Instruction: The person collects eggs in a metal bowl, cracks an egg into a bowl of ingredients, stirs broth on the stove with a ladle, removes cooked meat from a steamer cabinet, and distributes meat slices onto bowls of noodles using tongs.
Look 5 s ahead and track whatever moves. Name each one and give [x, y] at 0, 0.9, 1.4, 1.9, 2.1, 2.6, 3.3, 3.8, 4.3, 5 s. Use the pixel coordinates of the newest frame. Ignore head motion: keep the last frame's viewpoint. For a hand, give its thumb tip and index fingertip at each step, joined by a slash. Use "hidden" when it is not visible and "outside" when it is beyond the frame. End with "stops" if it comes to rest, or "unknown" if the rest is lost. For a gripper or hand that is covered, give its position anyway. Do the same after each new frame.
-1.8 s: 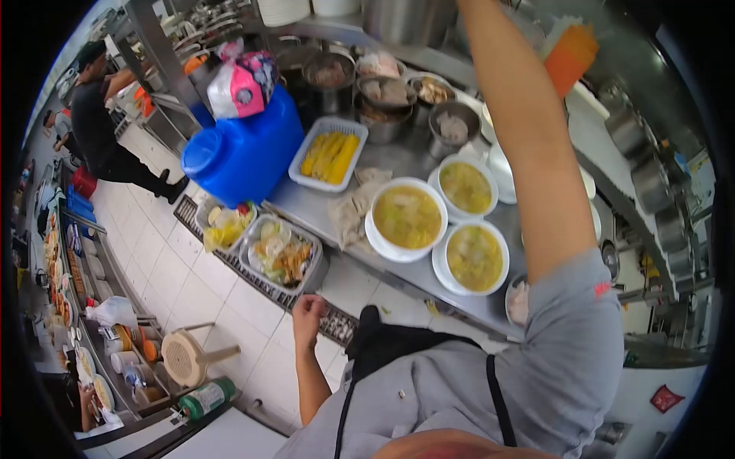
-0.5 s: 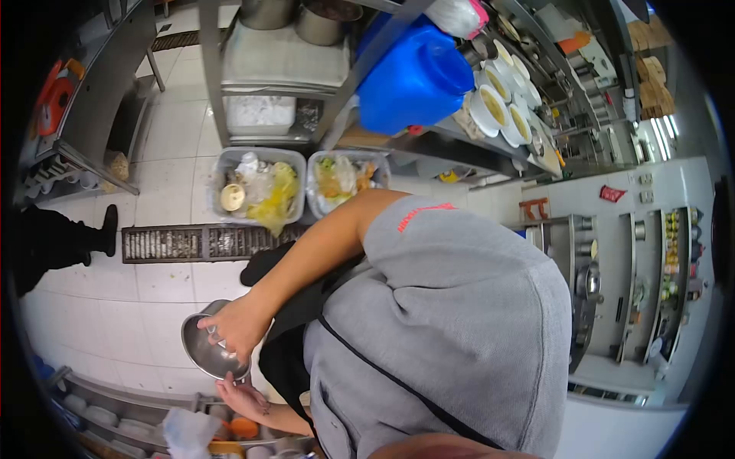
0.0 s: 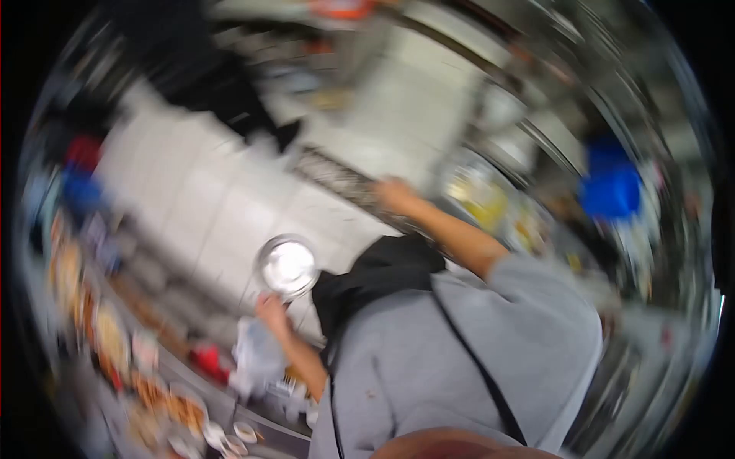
deep steel pot: [287, 266] [96, 212] [67, 155] [66, 132] [70, 122] [80, 99] [92, 81] [95, 74] [99, 67] [103, 63]
handful of white eggs: hidden hidden hidden hidden hidden hidden [88, 69] [95, 73] [101, 65] [104, 61]
handful of white eggs: hidden hidden hidden hidden hidden hidden hidden hidden [109, 42] [100, 65]
left hand: [275, 295]/[269, 292] [96, 228]/[95, 230] [63, 167]/[64, 167] [63, 140]/[61, 141] [66, 129]/[65, 131] [75, 104]/[74, 105] [87, 87]/[86, 87] [90, 79]/[90, 79] [94, 72]/[93, 73] [97, 69]/[97, 68]
right hand: [379, 211]/[374, 201] [107, 149]/[107, 148] [140, 108]/[146, 105] [79, 96]/[80, 94] [83, 80]/[84, 77] [96, 73]/[98, 70] [87, 69]/[87, 70] [93, 66]/[94, 66] [106, 47]/[107, 43] [98, 67]/[99, 68]

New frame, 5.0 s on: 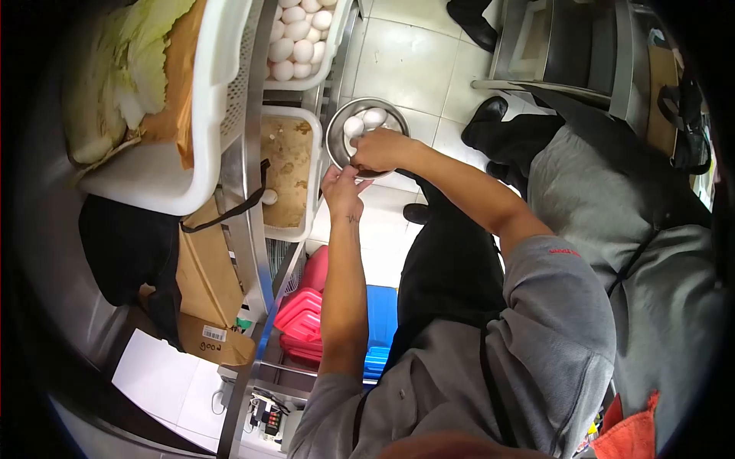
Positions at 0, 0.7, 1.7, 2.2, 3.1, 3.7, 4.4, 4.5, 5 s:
deep steel pot: [367, 135] [367, 146] [365, 134] [366, 129] [370, 141] [366, 140] [506, 273] [510, 279] [534, 303]
handful of white eggs: hidden [286, 43] [351, 88] [357, 136] hidden hidden hidden hidden hidden
handful of white eggs: hidden hidden hidden hidden outside [331, 32] [507, 263] [517, 272] hidden
left hand: [355, 169]/[351, 168] [358, 175]/[354, 181] [353, 161]/[348, 167] [352, 157]/[347, 161] [355, 169]/[350, 170] [351, 168]/[346, 175] [483, 274]/[484, 280] [486, 269]/[487, 275] [533, 287]/[532, 286]
right hand: [363, 166]/[365, 165] [272, 58]/[274, 28] [340, 93]/[335, 82] [360, 139]/[339, 125] outside [309, 29]/[307, 4] [513, 267]/[521, 251] [524, 276]/[529, 264] [532, 310]/[552, 293]

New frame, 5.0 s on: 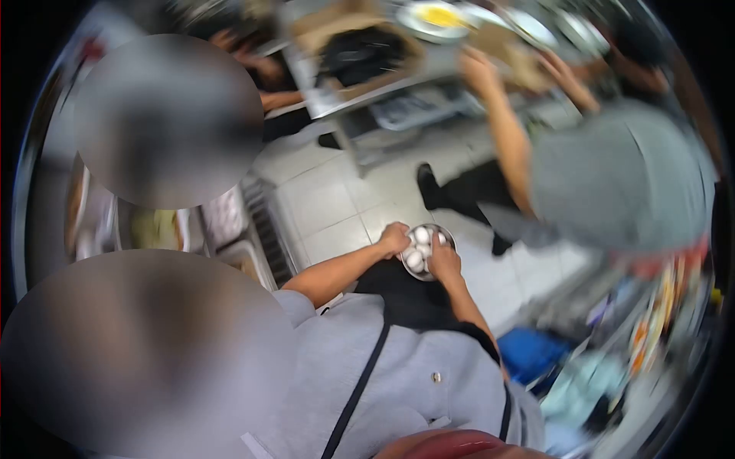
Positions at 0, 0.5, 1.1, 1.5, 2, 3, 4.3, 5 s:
deep steel pot: [427, 252] [495, 320] [584, 299] [548, 306] [449, 278] [331, 220] [286, 240] [290, 245]
left hand: [406, 242]/[409, 242] [495, 302]/[497, 301] [580, 287]/[580, 286] [541, 289]/[541, 289] [439, 256]/[442, 256] [345, 201]/[349, 207] [304, 227]/[304, 223] [309, 231]/[307, 230]
right hand: [432, 258]/[436, 233] [495, 327]/[512, 316] [586, 299]/[593, 290] [557, 304]/[563, 295] [453, 279]/[468, 267] [341, 221]/[355, 234] [288, 240]/[299, 251] [294, 245]/[305, 259]

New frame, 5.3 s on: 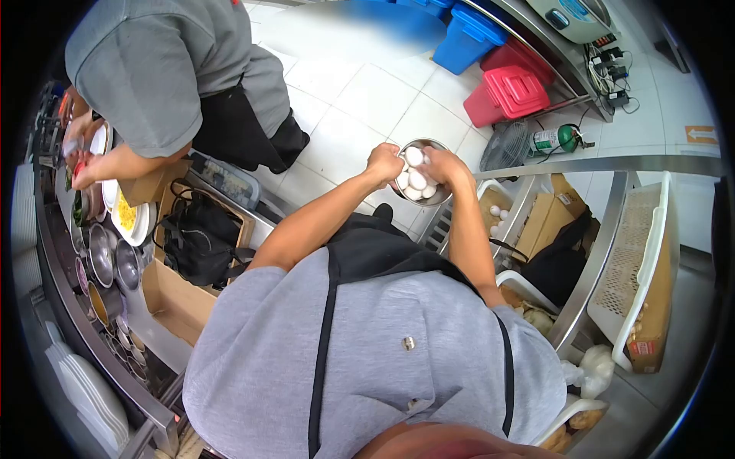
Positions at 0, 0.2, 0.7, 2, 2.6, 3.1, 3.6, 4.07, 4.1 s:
deep steel pot: [421, 172] [421, 175] [419, 163] [425, 153] [405, 108] [394, 26] outside outside outside
left hand: [399, 163]/[399, 164] [396, 164]/[397, 165] [397, 151]/[398, 142] [401, 145]/[404, 138] [395, 109]/[385, 110] [383, 28]/[381, 31] outside outside outside
right hand: [420, 168]/[425, 152] [419, 169]/[424, 153] [418, 157]/[424, 140] [423, 144]/[425, 128] [400, 103]/[401, 99] [398, 30]/[385, 18] outside outside outside

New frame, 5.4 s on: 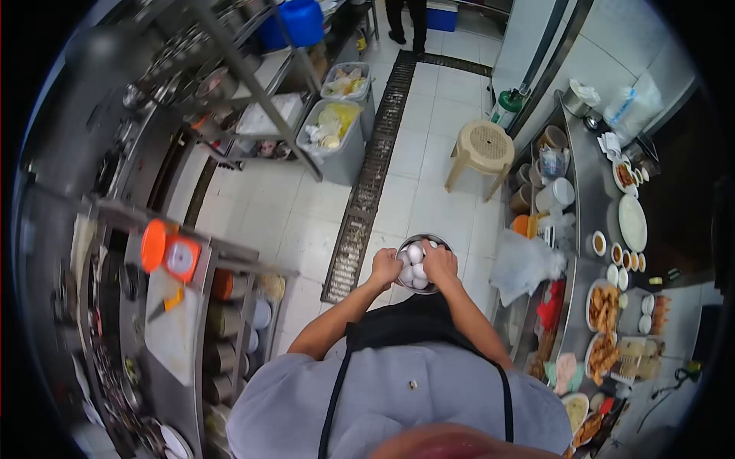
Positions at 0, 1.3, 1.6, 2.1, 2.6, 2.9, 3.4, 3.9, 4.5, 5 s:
deep steel pot: [423, 264] [385, 11] [386, 2] outside outside outside outside outside outside outside
single white egg: hidden [380, 8] outside outside outside outside outside outside outside outside
left hand: [399, 263]/[396, 266] [378, 15]/[377, 16] [380, 6]/[379, 7] outside outside outside outside outside outside outside
right hand: [428, 254]/[425, 245] [383, 8]/[376, 8] outside outside outside outside outside outside outside outside

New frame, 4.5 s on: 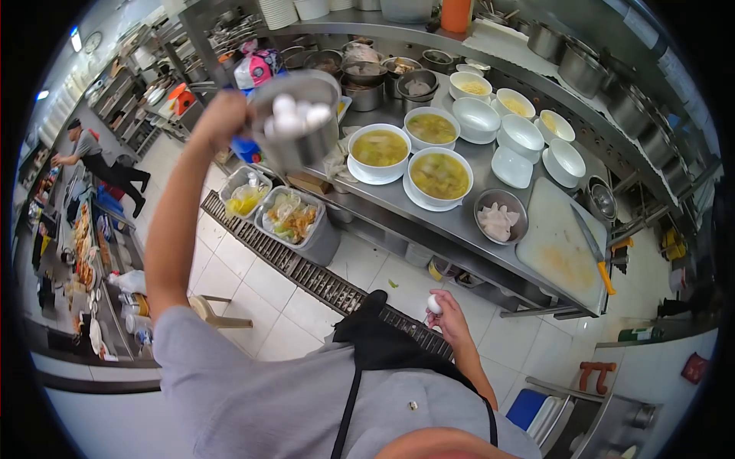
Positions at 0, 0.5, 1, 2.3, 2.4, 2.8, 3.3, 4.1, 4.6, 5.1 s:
deep steel pot: [299, 120] [343, 5] hidden hidden hidden hidden hidden hidden hidden hidden
single white egg: [435, 304] [443, 276] [465, 286] [509, 214] [508, 211] [516, 197] [378, 238] hidden hidden hidden
steel bowl of raw meat slices: [501, 217] [501, 217] [501, 217] [501, 217] [501, 217] [501, 217] [499, 216] [556, 314] [618, 382] [665, 324]
left hand: [254, 112]/[254, 112] outside [301, 7]/[299, 11] [508, 218]/[516, 208] [506, 215]/[515, 206] [519, 206]/[529, 193] [382, 244]/[383, 235] [473, 316]/[467, 313] [613, 339]/[609, 341] [659, 286]/[656, 288]
right hand: [438, 297]/[431, 295] [451, 271]/[444, 268] [461, 283]/[468, 282] [524, 208]/[512, 209] [521, 205]/[511, 206] [516, 200]/[523, 193] [511, 232]/[521, 234] [560, 337]/[564, 333] [613, 399]/[616, 398] [663, 339]/[664, 340]

